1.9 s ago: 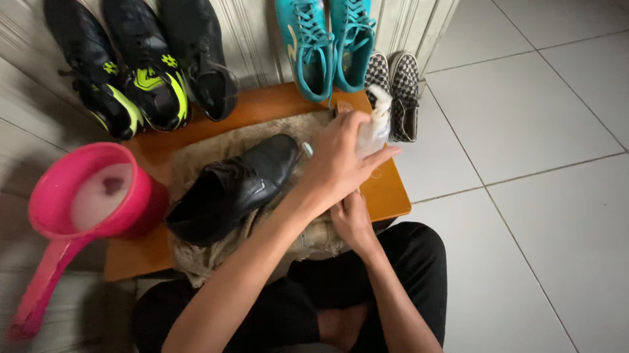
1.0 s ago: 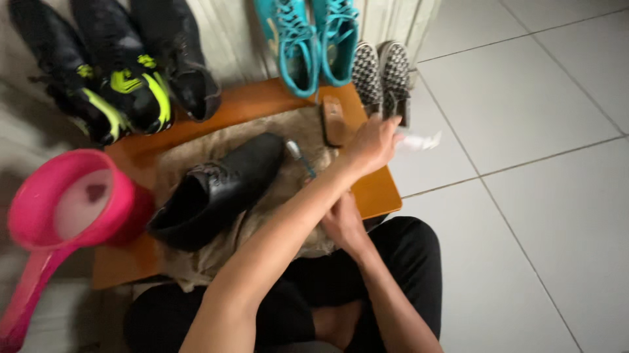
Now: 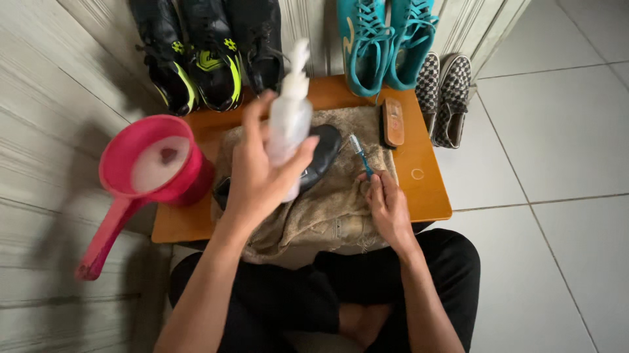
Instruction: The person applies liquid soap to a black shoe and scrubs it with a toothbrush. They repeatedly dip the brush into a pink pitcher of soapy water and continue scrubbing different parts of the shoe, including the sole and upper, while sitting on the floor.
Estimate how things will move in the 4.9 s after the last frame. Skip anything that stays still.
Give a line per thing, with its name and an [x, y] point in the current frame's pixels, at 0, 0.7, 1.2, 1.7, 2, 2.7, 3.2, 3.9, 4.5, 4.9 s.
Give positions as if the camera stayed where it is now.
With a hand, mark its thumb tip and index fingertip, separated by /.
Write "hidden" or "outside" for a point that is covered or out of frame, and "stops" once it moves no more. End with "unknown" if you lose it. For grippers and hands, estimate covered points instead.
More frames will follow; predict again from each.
clear pump soap bottle: [289, 132] [303, 187] [302, 191] [305, 189] [298, 190] [278, 183] [296, 193] [302, 192] [285, 192] [293, 194]
blue toothbrush: [368, 167] [364, 167] [363, 168] [363, 168] [338, 169] [351, 170] [355, 182] [357, 182] [334, 171] [347, 184]
black leather lace-up shoe: [300, 169] [300, 169] [300, 169] [300, 169] [300, 169] [287, 157] stops
left hand: [317, 140]/[288, 118] [313, 172]/[316, 112] [308, 173]/[310, 136] [311, 170]/[306, 135] [306, 176]/[298, 133] [278, 176]/[271, 130] [304, 183]/[315, 138] [308, 183]/[317, 148] [294, 182]/[289, 142] [303, 184]/[302, 143]
right hand: [377, 176]/[360, 180] [372, 178]/[357, 181] [372, 179]/[357, 181] [372, 180]/[358, 182] [339, 179]/[335, 167] [352, 181]/[351, 170] [357, 193]/[359, 189] [358, 191]/[357, 191] [328, 182]/[333, 187] [348, 194]/[355, 199]

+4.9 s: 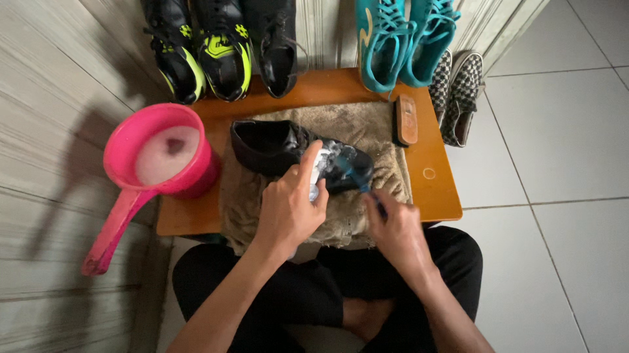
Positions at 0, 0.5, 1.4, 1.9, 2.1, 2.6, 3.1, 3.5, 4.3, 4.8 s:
clear pump soap bottle: [310, 193] [333, 197] [309, 196] [336, 110] [349, 71] [332, 64] stops
blue toothbrush: [361, 183] [383, 181] [354, 192] [365, 190] [358, 187] [364, 186] [372, 183] [350, 188] [391, 174] [359, 183]
black leather lace-up shoe: [297, 154] [297, 154] [297, 154] [297, 154] [297, 154] [297, 154] [297, 154] [293, 155] [298, 160] [287, 180]
left hand: [319, 183]/[320, 141] [342, 191]/[354, 149] [318, 187]/[319, 139] [342, 93]/[325, 65] [373, 50]/[348, 34] [348, 52]/[333, 35] [350, 64]/[327, 39] [286, 114]/[262, 124] [320, 145]/[301, 148] [300, 144]/[278, 155]
right hand: [361, 194]/[367, 198] [378, 198]/[380, 196] [347, 207]/[349, 209] [361, 201]/[365, 201] [361, 204]/[364, 205] [366, 203]/[369, 204] [372, 197]/[377, 196] [351, 201]/[358, 200] [388, 188]/[387, 185] [368, 194]/[369, 189]

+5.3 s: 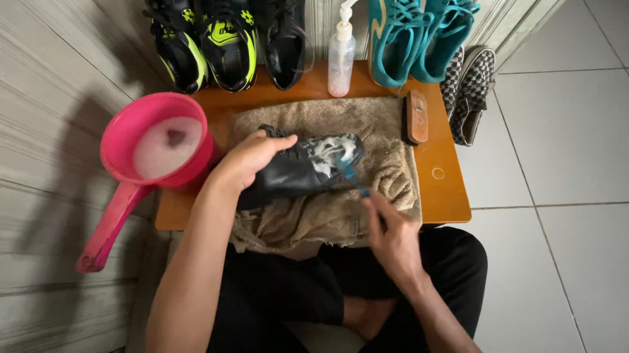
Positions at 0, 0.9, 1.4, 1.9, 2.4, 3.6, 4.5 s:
blue toothbrush: [360, 186] [354, 185] [344, 184] [342, 170] [337, 167] [384, 160] [386, 173]
black leather lace-up shoe: [291, 168] [295, 168] [297, 175] [300, 178] [300, 185] [299, 181] [294, 181]
left hand: [295, 138]/[279, 146] [304, 135]/[284, 145] [302, 148]/[284, 163] [311, 168]/[298, 193] [308, 187]/[312, 190] [306, 178]/[301, 200] [299, 162]/[292, 176]
right hand: [371, 200]/[369, 189] [357, 199]/[356, 190] [345, 190]/[347, 182] [347, 178]/[348, 178] [337, 179]/[339, 175] [376, 179]/[379, 175] [387, 181]/[384, 178]

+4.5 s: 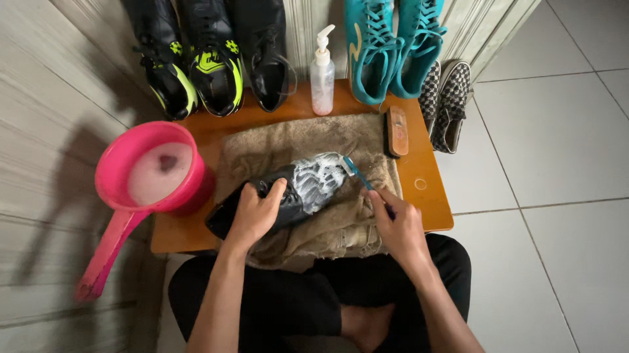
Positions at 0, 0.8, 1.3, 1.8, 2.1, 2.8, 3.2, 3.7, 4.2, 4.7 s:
blue toothbrush: [368, 185] [359, 180] [350, 192] [350, 178] [345, 188] [339, 195] [327, 205] [314, 207] [306, 207] [320, 207]
black leather lace-up shoe: [282, 196] [276, 185] [271, 183] [270, 181] [269, 179] [269, 177] [270, 178] stops
left hand: [284, 179]/[280, 192] [275, 156]/[251, 165] [276, 153]/[250, 159] [279, 150]/[255, 157] [277, 150]/[255, 156] [276, 148]/[254, 155] [275, 147]/[254, 153] [276, 151]/[253, 157] stops
right hand: [368, 193]/[366, 190] [358, 190]/[355, 191] [348, 202]/[347, 204] [347, 193]/[345, 199] [345, 201]/[340, 206] [340, 208]/[338, 213] [328, 219]/[328, 218] [319, 218]/[324, 217] [305, 220]/[308, 215] [318, 224]/[323, 215]

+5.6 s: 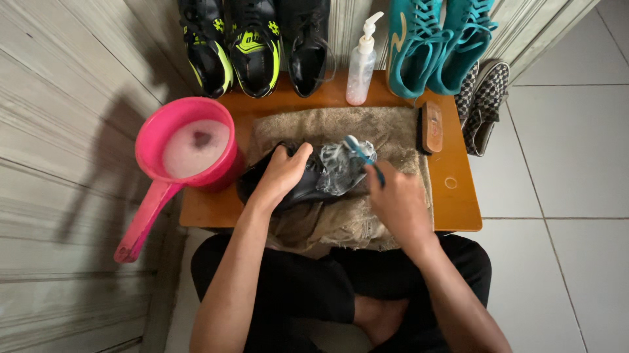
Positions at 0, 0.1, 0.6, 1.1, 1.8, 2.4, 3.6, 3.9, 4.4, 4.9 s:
blue toothbrush: [367, 160] [352, 165] [348, 166] [363, 189] [408, 170] [362, 177] [329, 191] [330, 187] [336, 184] [333, 181]
black leather lace-up shoe: [308, 175] [309, 175] [310, 179] [310, 180] [312, 174] [301, 160] [305, 167] stops
left hand: [314, 146]/[294, 154] [317, 146]/[293, 155] [319, 158]/[305, 172] [323, 158]/[310, 180] [308, 179]/[289, 162] [290, 142]/[277, 135] [291, 148]/[280, 142] [291, 153]/[287, 148] [287, 149]/[286, 145] [282, 143]/[282, 141]
right hand: [361, 172]/[365, 174] [350, 173]/[356, 173] [347, 174]/[351, 178] [360, 202]/[366, 197] [411, 188]/[410, 181] [365, 189]/[365, 176] [341, 203]/[344, 187] [331, 202]/[334, 192] [330, 203]/[334, 196] [330, 203]/[337, 191]

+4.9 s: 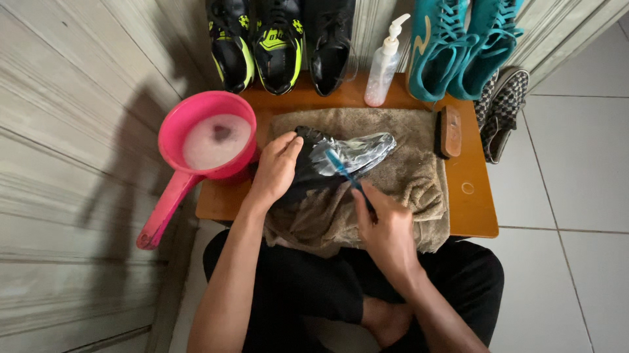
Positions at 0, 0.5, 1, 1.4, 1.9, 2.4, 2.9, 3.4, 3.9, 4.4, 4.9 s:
blue toothbrush: [351, 178] [351, 179] [370, 191] [399, 176] [395, 179] [362, 124] [232, 127] [230, 115] [305, 99] [420, 159] [399, 154]
black leather lace-up shoe: [320, 163] [319, 162] [317, 161] [318, 158] [318, 160] [319, 181] [309, 180] [301, 178] [325, 180] [314, 155] [314, 153]
left hand: [300, 139]/[299, 138] [300, 138]/[301, 137] [298, 137]/[300, 137] [295, 138]/[299, 139] [295, 141]/[300, 144] [310, 194]/[297, 195] [286, 191]/[286, 197] [281, 187]/[279, 197] [324, 196]/[305, 190] [310, 138]/[291, 141] [303, 133]/[287, 132]
right hand: [348, 200]/[354, 189] [356, 200]/[361, 187] [378, 207]/[382, 196] [393, 194]/[394, 188] [395, 192]/[397, 184] [370, 132]/[370, 128] [228, 129]/[238, 122] [228, 123]/[242, 117] [312, 117]/[312, 116] [420, 171]/[417, 162] [400, 160]/[400, 148]

